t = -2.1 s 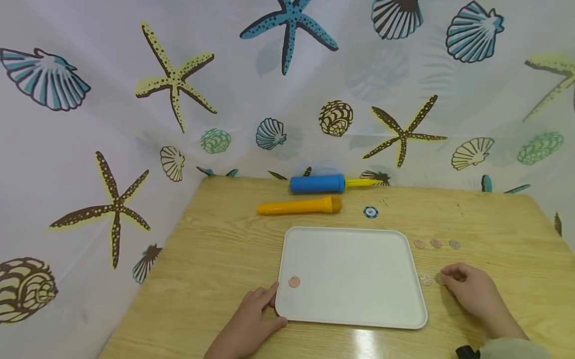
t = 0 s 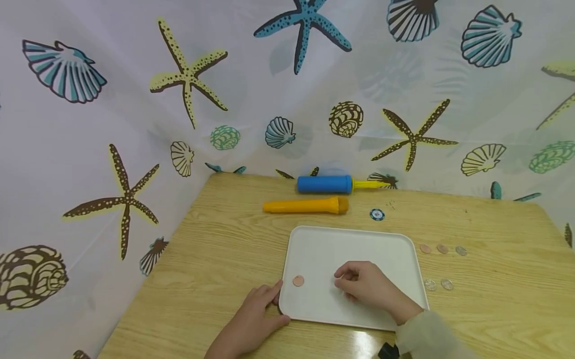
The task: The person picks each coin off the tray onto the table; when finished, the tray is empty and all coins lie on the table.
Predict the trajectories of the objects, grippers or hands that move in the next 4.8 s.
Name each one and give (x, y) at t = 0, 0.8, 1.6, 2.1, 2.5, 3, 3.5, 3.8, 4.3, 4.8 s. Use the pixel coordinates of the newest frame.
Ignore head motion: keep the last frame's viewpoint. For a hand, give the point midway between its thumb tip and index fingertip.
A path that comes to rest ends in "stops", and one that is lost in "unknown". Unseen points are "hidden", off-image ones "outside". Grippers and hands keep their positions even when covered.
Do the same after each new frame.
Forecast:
copper coin: (298, 281) (298, 282) (301, 285) (304, 288) (322, 288) (361, 284) (379, 282) (393, 280) (427, 274) (449, 275)
right hand: (314, 270) (280, 269) (284, 275) (285, 276) (302, 274) (339, 270) (355, 268) (368, 264) (397, 260) (419, 259)

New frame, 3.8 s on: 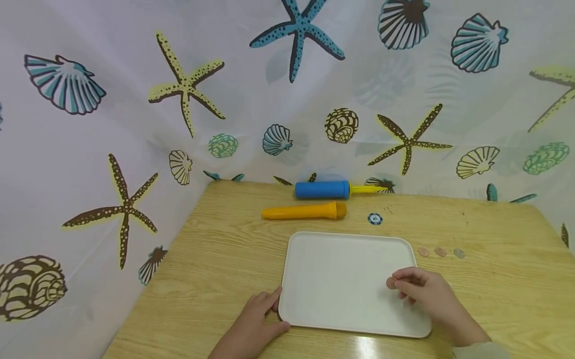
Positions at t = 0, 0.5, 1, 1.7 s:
copper coin: (392, 283) (426, 277) (448, 278) (466, 283)
right hand: (367, 268) (396, 263) (417, 262) (433, 265)

